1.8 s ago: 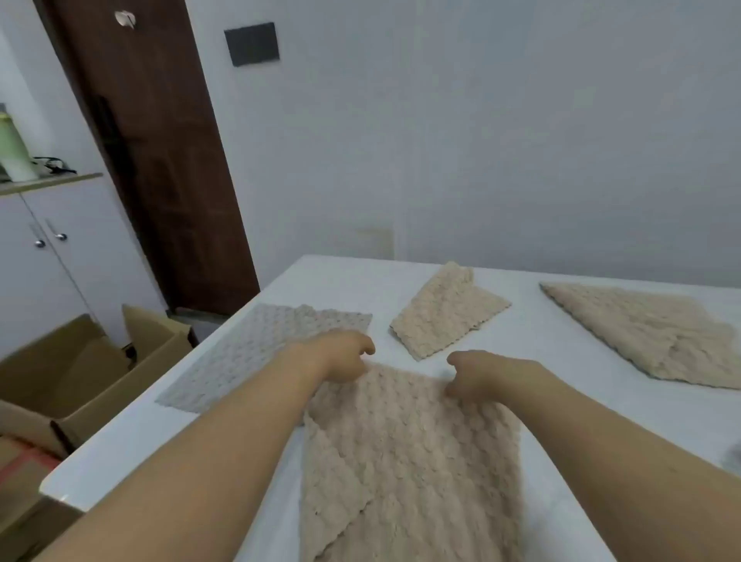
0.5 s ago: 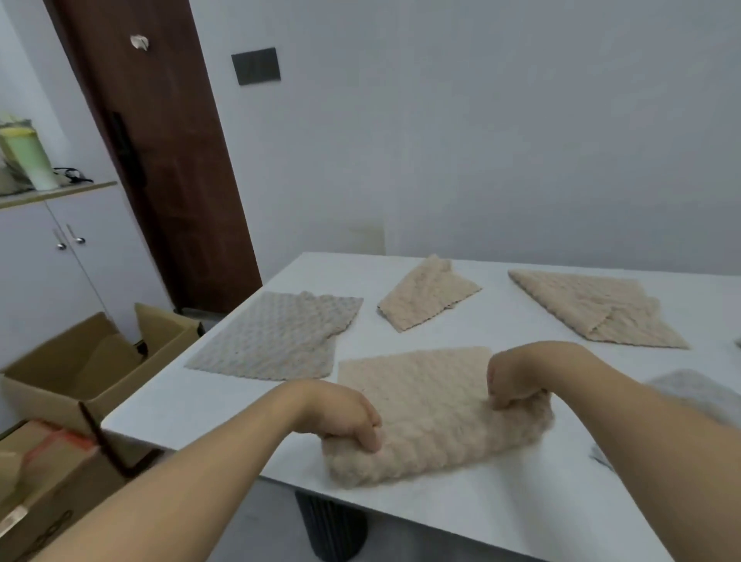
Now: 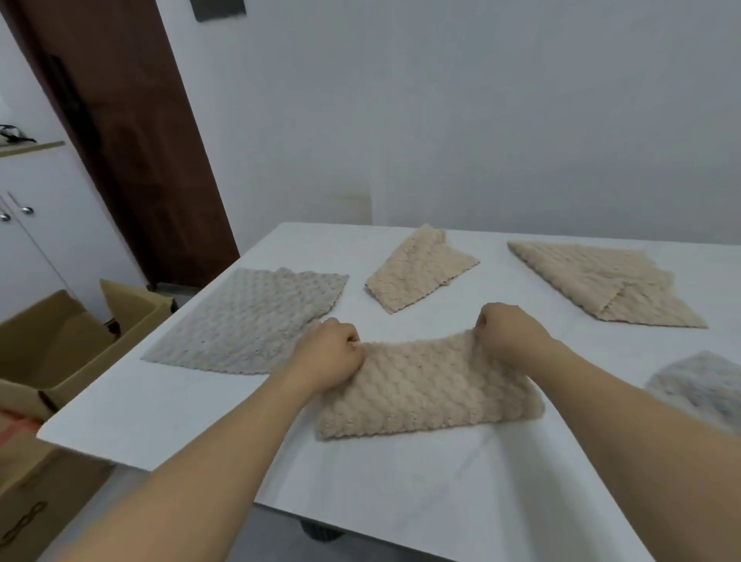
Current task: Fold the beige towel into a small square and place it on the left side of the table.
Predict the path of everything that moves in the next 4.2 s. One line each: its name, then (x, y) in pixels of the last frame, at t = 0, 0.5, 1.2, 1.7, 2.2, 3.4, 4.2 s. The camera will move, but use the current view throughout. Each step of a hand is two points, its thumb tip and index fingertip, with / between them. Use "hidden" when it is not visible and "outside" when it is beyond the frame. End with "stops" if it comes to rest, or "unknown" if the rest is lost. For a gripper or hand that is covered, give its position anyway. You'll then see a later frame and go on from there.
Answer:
beige textured towel: (423, 386) (415, 386) (424, 379) (424, 380) (434, 375) (411, 369) (416, 388)
left hand: (361, 346)/(354, 356) (355, 343)/(351, 350) (352, 338)/(346, 343) (336, 345)/(349, 341) (423, 383)/(417, 343) (347, 399)/(358, 391) (395, 358)/(393, 360)
right hand: (492, 332)/(486, 335) (495, 336)/(497, 335) (487, 323)/(484, 325) (489, 326)/(482, 325) (494, 323)/(481, 322) (454, 358)/(459, 334) (465, 350)/(469, 359)

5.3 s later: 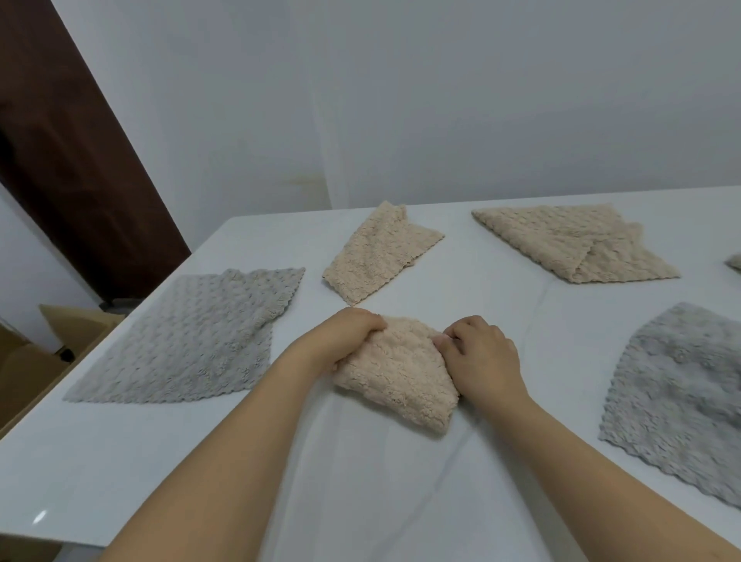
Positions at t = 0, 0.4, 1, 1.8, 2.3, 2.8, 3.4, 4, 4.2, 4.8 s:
beige textured towel: (402, 371) (401, 370) (405, 365) (393, 363) (389, 357) (389, 363) (390, 366) (401, 368) (402, 374) (407, 382)
left hand: (390, 324)/(380, 334) (384, 330)/(380, 324) (376, 358)/(368, 356) (435, 416)/(396, 401) (391, 427)/(380, 398) (398, 400)/(386, 387) (419, 437)/(386, 386) (354, 354)/(347, 351) (361, 356)/(353, 336) (363, 354)/(359, 356)

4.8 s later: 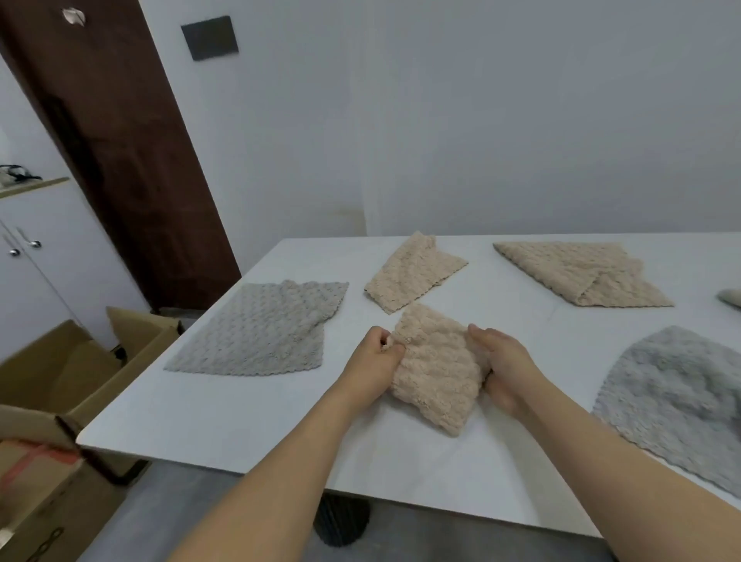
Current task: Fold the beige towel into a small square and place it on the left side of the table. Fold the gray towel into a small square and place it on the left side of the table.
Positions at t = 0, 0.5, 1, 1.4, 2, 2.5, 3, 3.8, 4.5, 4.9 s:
beige textured towel: (437, 367) (390, 318) (358, 226) (378, 242) (386, 248) (381, 241) stops
gray textured towel: (264, 328) (264, 328) (264, 328) (264, 328) (264, 328) (264, 328) (264, 328) (280, 332) (304, 173) (386, 343)
left hand: (402, 344)/(398, 347) (353, 300)/(350, 320) (334, 218)/(336, 228) (358, 236)/(355, 240) (376, 238)/(375, 231) (366, 227)/(362, 220) (289, 247)/(295, 234) (271, 290)/(269, 288) (274, 144)/(276, 148) (346, 356)/(341, 353)
right hand: (465, 327)/(467, 334) (435, 286)/(432, 286) (382, 213)/(380, 215) (397, 234)/(399, 233) (394, 234)/(403, 237) (394, 217)/(401, 219) (348, 236)/(352, 224) (326, 285)/(327, 288) (403, 130)/(395, 136) (481, 287)/(478, 299)

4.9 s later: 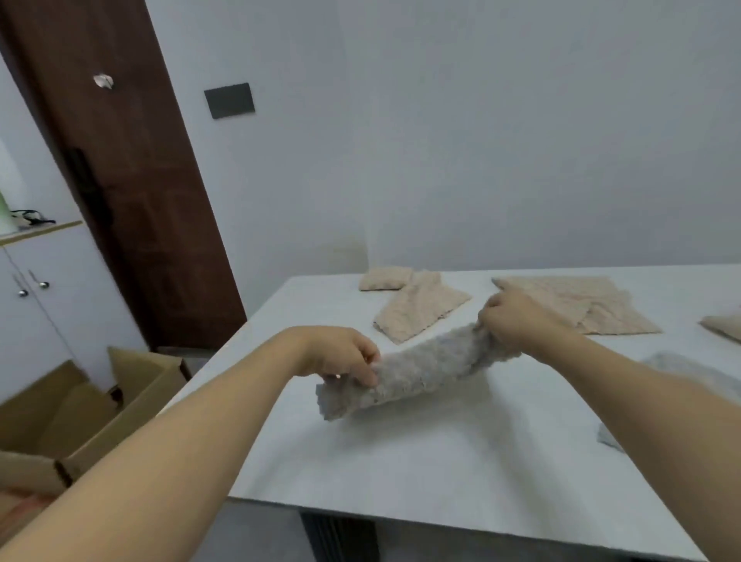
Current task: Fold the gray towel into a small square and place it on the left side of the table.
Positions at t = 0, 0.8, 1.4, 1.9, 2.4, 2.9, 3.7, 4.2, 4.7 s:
gray textured towel: (417, 369) (430, 413) (430, 407) (434, 403) (431, 399) (439, 398) (431, 396) (427, 396) (421, 397)
left hand: (373, 384)/(367, 382) (378, 379)/(373, 384) (378, 372)/(366, 379) (377, 365)/(367, 372) (369, 362)/(362, 366) (456, 372)/(446, 359) (389, 377)/(382, 358) (376, 374)/(372, 365) (371, 364)/(378, 361)
right hand: (491, 319)/(488, 330) (506, 373)/(509, 380) (496, 364)/(500, 372) (507, 363)/(495, 361) (504, 358)/(491, 361) (504, 360)/(489, 359) (481, 353)/(482, 348) (476, 388)/(479, 362) (496, 380)/(497, 374)

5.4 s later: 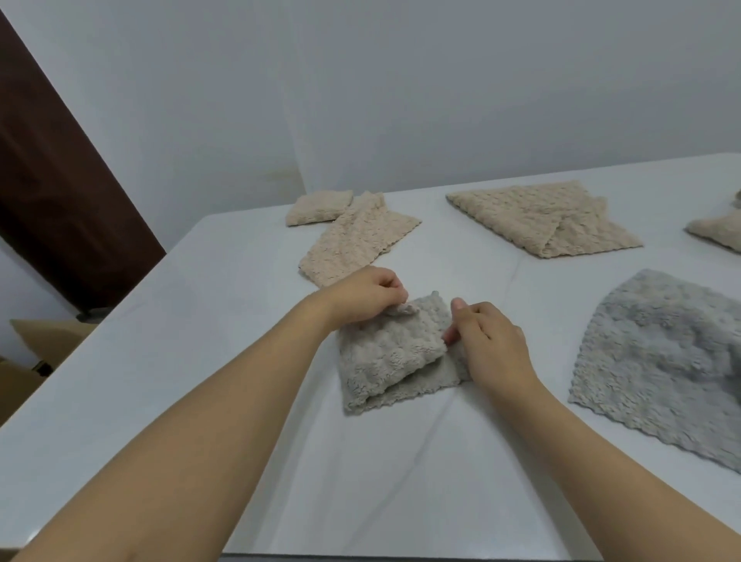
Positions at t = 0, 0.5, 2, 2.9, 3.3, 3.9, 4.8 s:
left hand: (403, 296)/(398, 305) (371, 318)/(384, 316) (405, 285)/(395, 300) (402, 310)/(389, 315) (356, 319)/(354, 319) (418, 389)/(389, 364) (403, 353)/(379, 348)
right hand: (459, 298)/(444, 341) (429, 324)/(435, 347) (438, 319)/(449, 347) (429, 322)/(421, 295) (432, 324)/(422, 298) (432, 321)/(434, 303) (437, 321)/(435, 303)

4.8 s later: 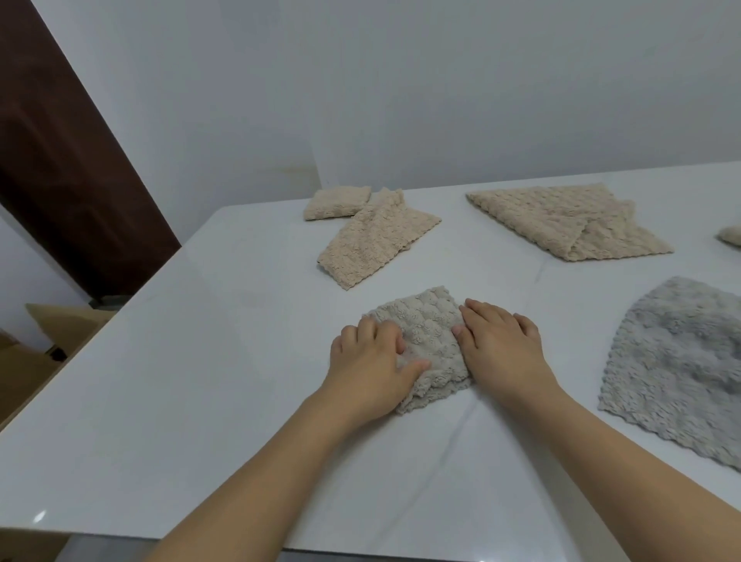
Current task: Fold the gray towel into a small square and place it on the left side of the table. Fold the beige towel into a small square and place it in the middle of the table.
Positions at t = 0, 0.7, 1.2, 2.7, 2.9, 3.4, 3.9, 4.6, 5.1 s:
gray textured towel: (423, 345) (421, 342) (388, 333) (159, 289) stops
beige textured towel: (375, 238) (375, 238) (375, 238) (375, 238) (375, 238) (375, 238) (374, 240) (349, 243) (356, 271)
left hand: (426, 353)/(400, 346) (441, 381)/(384, 304) (347, 328)/(344, 338) (121, 285)/(119, 272) (235, 270)/(233, 251) (348, 272)/(350, 270) (316, 245)/(321, 248) (279, 200)/(283, 197) (260, 202)/(269, 192)
right hand: (461, 322)/(457, 303) (466, 321)/(478, 324) (427, 312)/(437, 302) (252, 282)/(246, 270) (331, 263)/(328, 251) (402, 265)/(390, 237) (391, 253)/(388, 249) (375, 170)/(358, 184) (418, 198)/(401, 181)

